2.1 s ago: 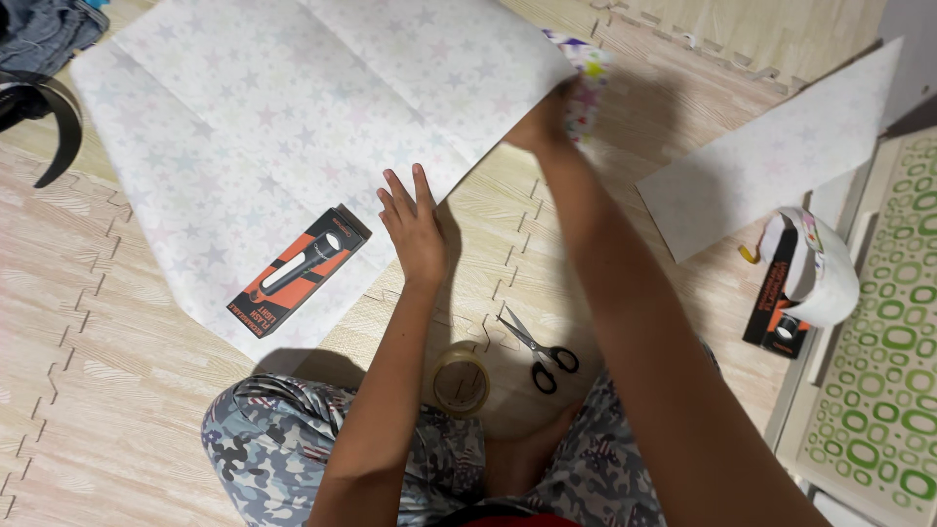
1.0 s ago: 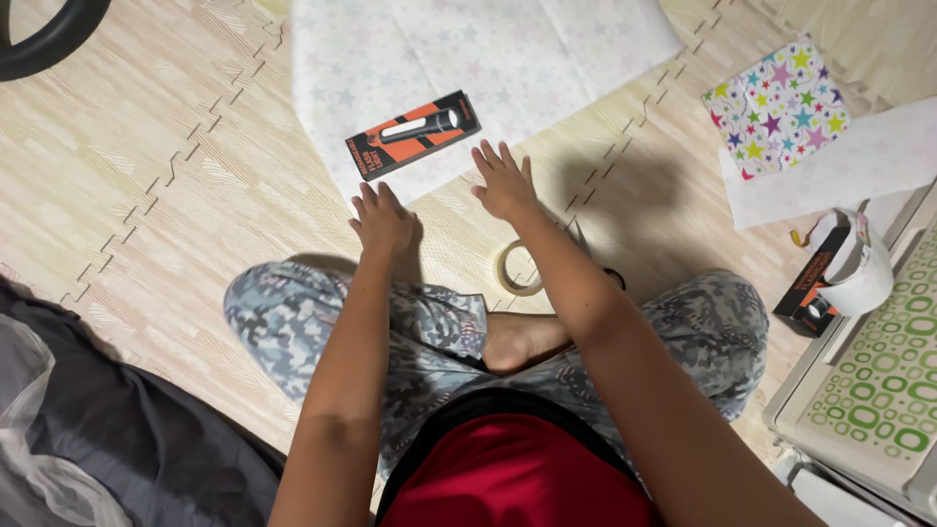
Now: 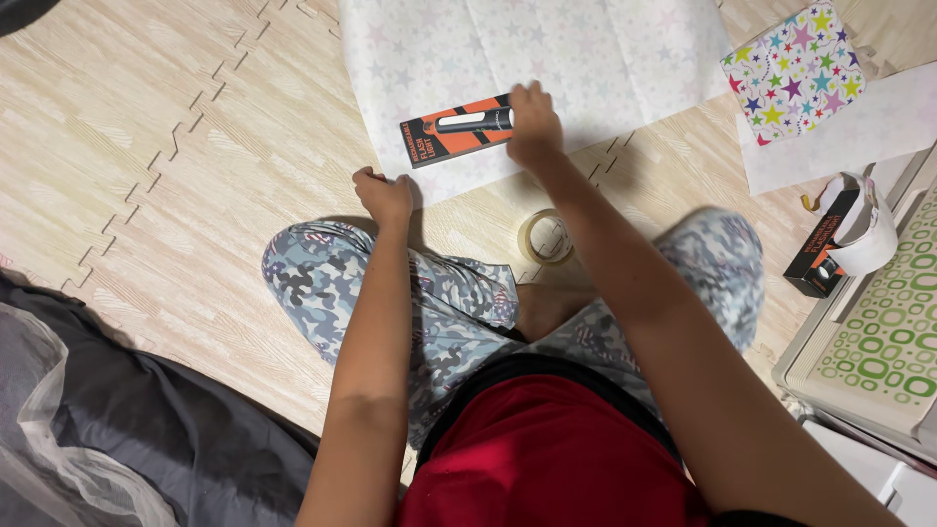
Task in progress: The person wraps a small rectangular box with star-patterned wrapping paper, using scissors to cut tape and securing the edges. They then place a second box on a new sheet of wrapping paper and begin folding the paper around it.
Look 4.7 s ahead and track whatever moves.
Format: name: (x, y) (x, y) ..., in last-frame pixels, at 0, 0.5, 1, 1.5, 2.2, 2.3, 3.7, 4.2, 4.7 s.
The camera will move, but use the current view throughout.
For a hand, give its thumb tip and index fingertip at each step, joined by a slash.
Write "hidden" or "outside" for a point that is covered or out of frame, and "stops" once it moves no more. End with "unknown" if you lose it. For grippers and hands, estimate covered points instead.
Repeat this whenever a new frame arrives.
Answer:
orange and black flashlight box: (467, 129) (474, 128) (481, 126) (478, 128) (502, 111) (511, 109) (521, 97) (520, 103) (523, 107)
large star-patterned wrapping paper sheet: (530, 70) (532, 63) (534, 72) (537, 70) (534, 63) (534, 61) (563, 40) (528, 36) (537, 33)
large star-patterned wrapping paper sheet: hidden hidden hidden hidden hidden hidden (406, 140) (430, 204) (437, 197)
left hand: (404, 177)/(370, 168) (390, 174)/(381, 180) (397, 175)/(381, 174) (402, 169)/(390, 156) (419, 166)/(404, 140) (420, 167)/(400, 141) (400, 164)/(365, 153) (386, 157)/(378, 151) (398, 147)/(389, 137)
right hand: (520, 131)/(511, 92) (490, 146)/(464, 107) (498, 137)/(463, 109) (498, 139)/(465, 109) (518, 125)/(497, 89) (524, 124)/(506, 88) (483, 127)/(489, 115) (501, 134)/(508, 73) (481, 163)/(473, 150)

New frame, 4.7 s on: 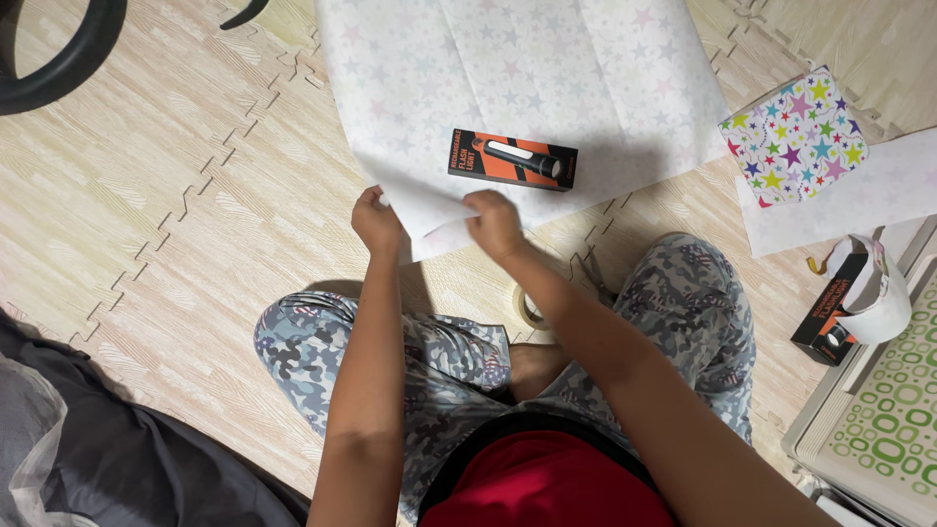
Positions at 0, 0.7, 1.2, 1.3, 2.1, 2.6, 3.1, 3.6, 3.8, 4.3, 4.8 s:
orange and black flashlight box: (512, 160) (585, 137) hidden hidden hidden (475, 180) (474, 176) (518, 177) (522, 175) (615, 102) hidden
large star-patterned wrapping paper sheet: (520, 95) (530, 90) (511, 91) (506, 94) (481, 99) (454, 126) (463, 121) (453, 119) (465, 115) (613, 24) (579, 75)
large star-patterned wrapping paper sheet: (433, 243) (379, 139) (325, 139) (333, 141) (287, 125) (256, 128) (267, 122) (155, 174) (279, 135) stops
left hand: (394, 198)/(385, 188) (326, 190)/(315, 165) (309, 213)/(297, 213) (392, 221)/(378, 226) (339, 206)/(311, 224) (351, 228)/(336, 228) (357, 220)/(336, 228) (109, 268)/(62, 288) (149, 249)/(84, 321) (523, 171)/(510, 119) (614, 211)/(611, 219)
right hand: (472, 212)/(465, 201) (543, 134)/(558, 129) (558, 125)/(570, 119) (555, 124)/(567, 116) (518, 141)/(534, 123) (423, 203)/(467, 158) (446, 190)/(475, 168) (495, 176)/(517, 164) (503, 169)/(524, 155) (616, 77)/(642, 46) (561, 127)/(606, 89)

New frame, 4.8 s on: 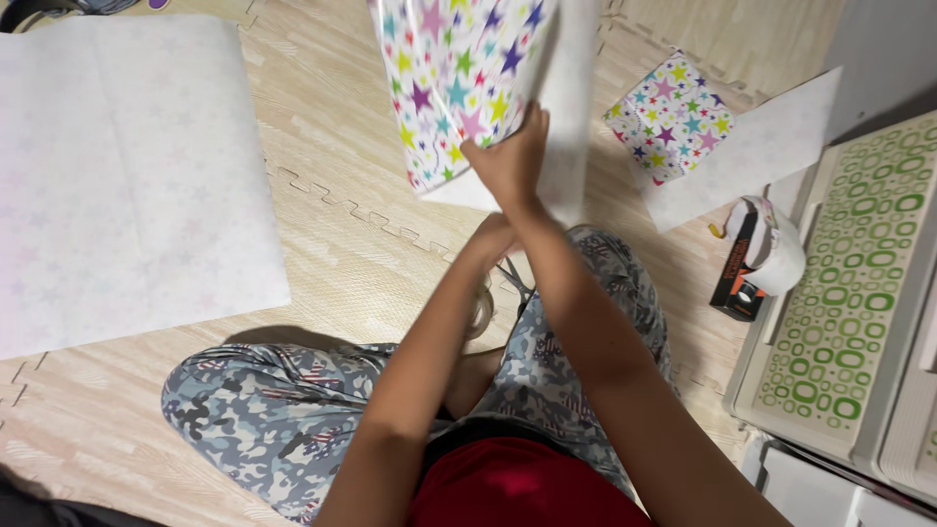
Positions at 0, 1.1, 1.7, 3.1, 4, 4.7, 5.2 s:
orange and black flashlight box: hidden (447, 168) (455, 162) (590, 130) (430, 168) (439, 167) (438, 175)
large star-patterned wrapping paper sheet: (483, 88) (453, 117) (460, 128) (538, 132) stops
left hand: (534, 215)/(533, 223) (341, 134)/(306, 135) (319, 212)/(311, 215) (363, 223)/(357, 224) stops
right hand: (469, 139)/(505, 101) (444, 236)/(483, 176) (554, 192)/(585, 193) (582, 162)/(611, 130) (454, 184)/(429, 149) (465, 185)/(439, 147) (463, 226)/(465, 183)

